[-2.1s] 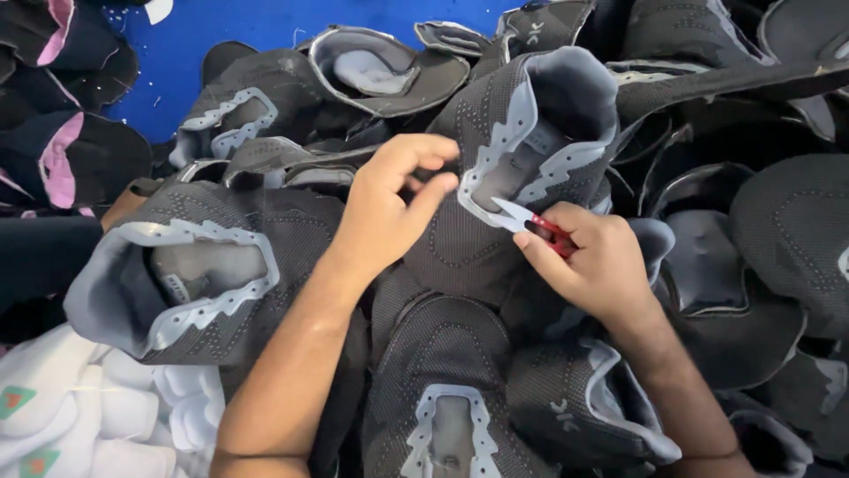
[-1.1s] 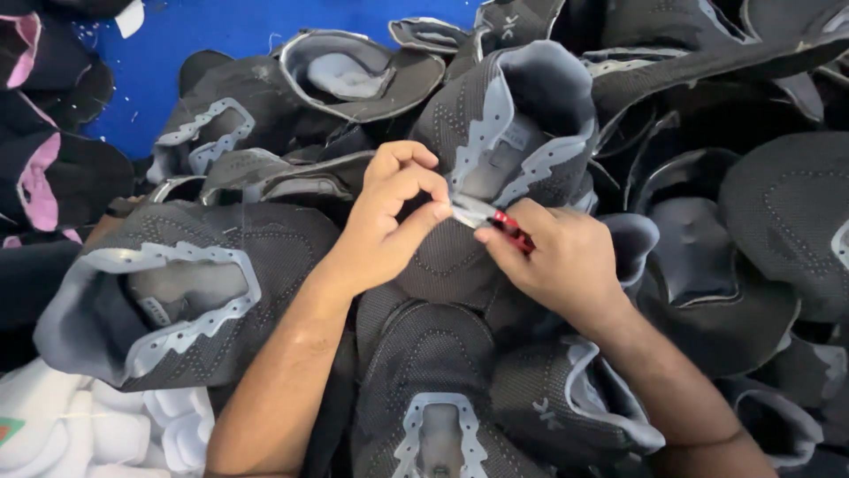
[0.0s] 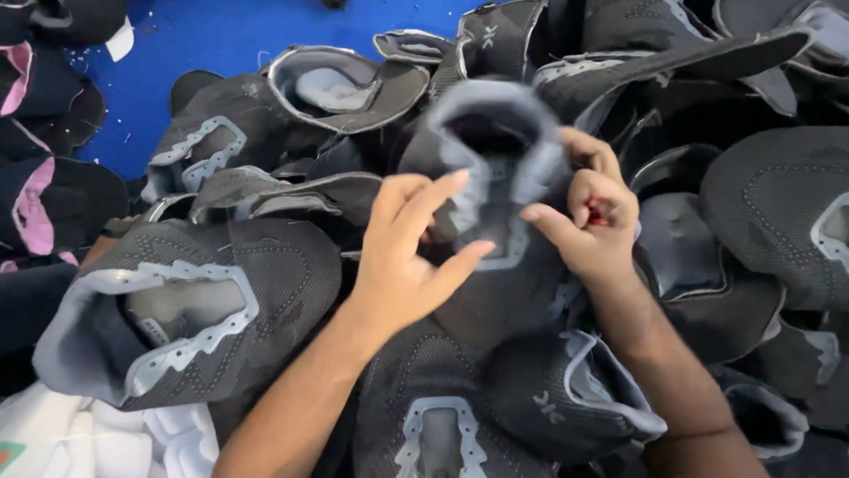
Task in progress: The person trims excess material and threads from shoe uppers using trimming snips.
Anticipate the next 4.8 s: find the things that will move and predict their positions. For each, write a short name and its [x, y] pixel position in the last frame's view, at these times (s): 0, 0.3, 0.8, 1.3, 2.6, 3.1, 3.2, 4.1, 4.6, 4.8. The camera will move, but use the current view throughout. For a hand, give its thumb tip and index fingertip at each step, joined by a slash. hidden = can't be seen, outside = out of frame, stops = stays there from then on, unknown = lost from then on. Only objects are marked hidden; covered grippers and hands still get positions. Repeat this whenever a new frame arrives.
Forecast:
red-handled trimming snips: [601, 211] [573, 247] [597, 210] [603, 206] [617, 197] [614, 211] [536, 164] [519, 194] [586, 173] [527, 194]
black shoe upper with grey trim: [495, 206] [464, 208] [459, 197] [456, 195] [530, 189] [493, 189] [482, 192] [492, 190] [500, 190] [499, 191]
left hand: [481, 252]/[460, 179] [430, 208]/[404, 140] [427, 183]/[428, 167] [433, 206]/[411, 155] [499, 156]/[494, 155] [469, 176]/[466, 171] [470, 174]/[467, 171] [465, 167]/[464, 160] [440, 167]/[448, 133] [443, 171]/[451, 137]
right hand: [529, 213]/[583, 223] [509, 222]/[564, 237] [534, 191]/[576, 217] [540, 185]/[577, 209] [554, 179]/[592, 208] [599, 225]/[591, 233] [537, 170]/[526, 179] [503, 205]/[531, 195] [562, 188]/[572, 195] [525, 197]/[547, 203]

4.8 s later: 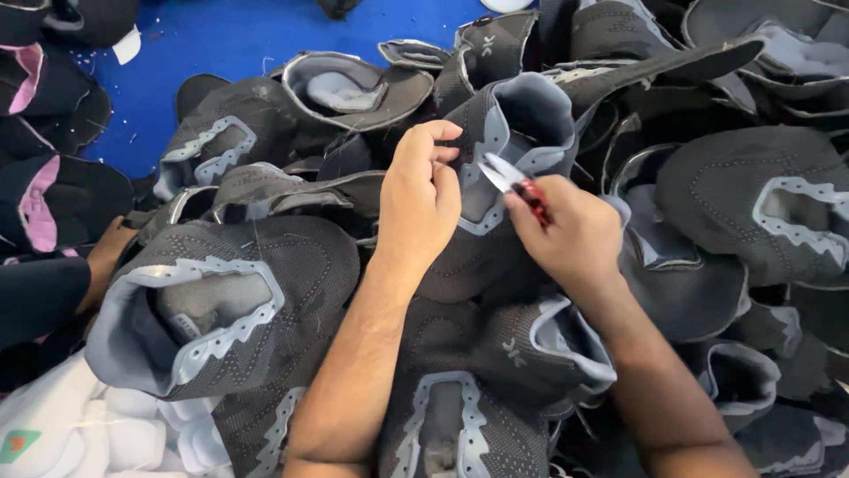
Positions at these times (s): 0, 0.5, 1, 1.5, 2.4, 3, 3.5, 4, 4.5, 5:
red-handled trimming snips: [520, 187] [688, 161] [603, 177] [623, 172] [534, 163] [526, 180] [528, 179] [527, 178] [514, 186] [526, 186]
black shoe upper with grey trim: [496, 183] [501, 167] [501, 152] [486, 165] [423, 155] [447, 151] [432, 153] [442, 153] [432, 150] [432, 147]
left hand: [440, 164]/[449, 131] [447, 149]/[437, 104] [437, 145]/[432, 100] [466, 192]/[459, 137] [418, 136]/[424, 113] [459, 164]/[457, 140] [445, 156]/[444, 141] [463, 166]/[457, 147] [450, 156]/[447, 150] [453, 158]/[449, 147]
right hand: [519, 190]/[539, 196] [639, 130]/[641, 170] [545, 199]/[566, 207] [549, 178]/[582, 200] [522, 172]/[533, 165] [520, 187]/[524, 188] [513, 187]/[523, 175] [525, 186]/[530, 194] [503, 197]/[515, 187] [526, 194]/[528, 195]

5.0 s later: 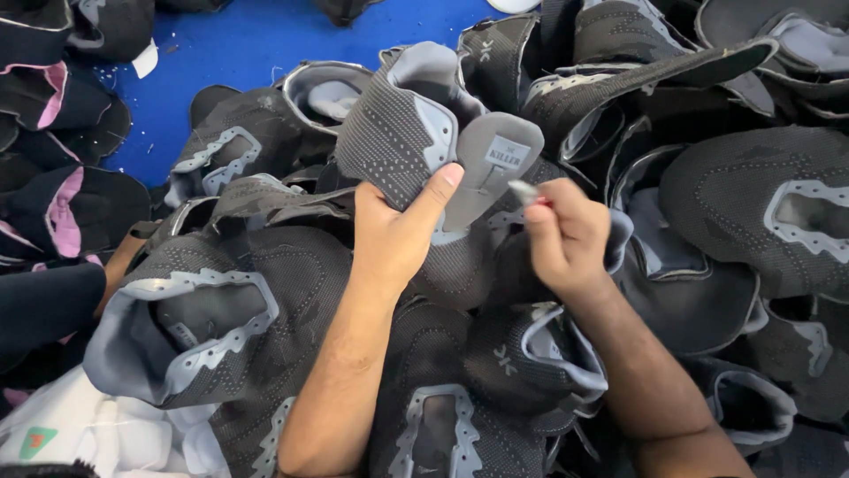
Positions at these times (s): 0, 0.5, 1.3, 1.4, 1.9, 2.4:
red-handled trimming snips: [531, 197] [531, 196] [586, 204] [593, 205] [588, 234] [585, 220]
black shoe upper with grey trim: [432, 162] [445, 157] [461, 161] [463, 160] [485, 157] [415, 147]
left hand: [453, 173]/[450, 161] [481, 200]/[475, 185] [481, 200]/[469, 181] [484, 200]/[472, 181] [521, 237]/[517, 224] [490, 211]/[487, 201]
right hand: [530, 205]/[533, 206] [519, 205]/[530, 197] [588, 189]/[578, 176] [558, 188]/[575, 168] [553, 203]/[565, 202] [531, 219]/[551, 161]

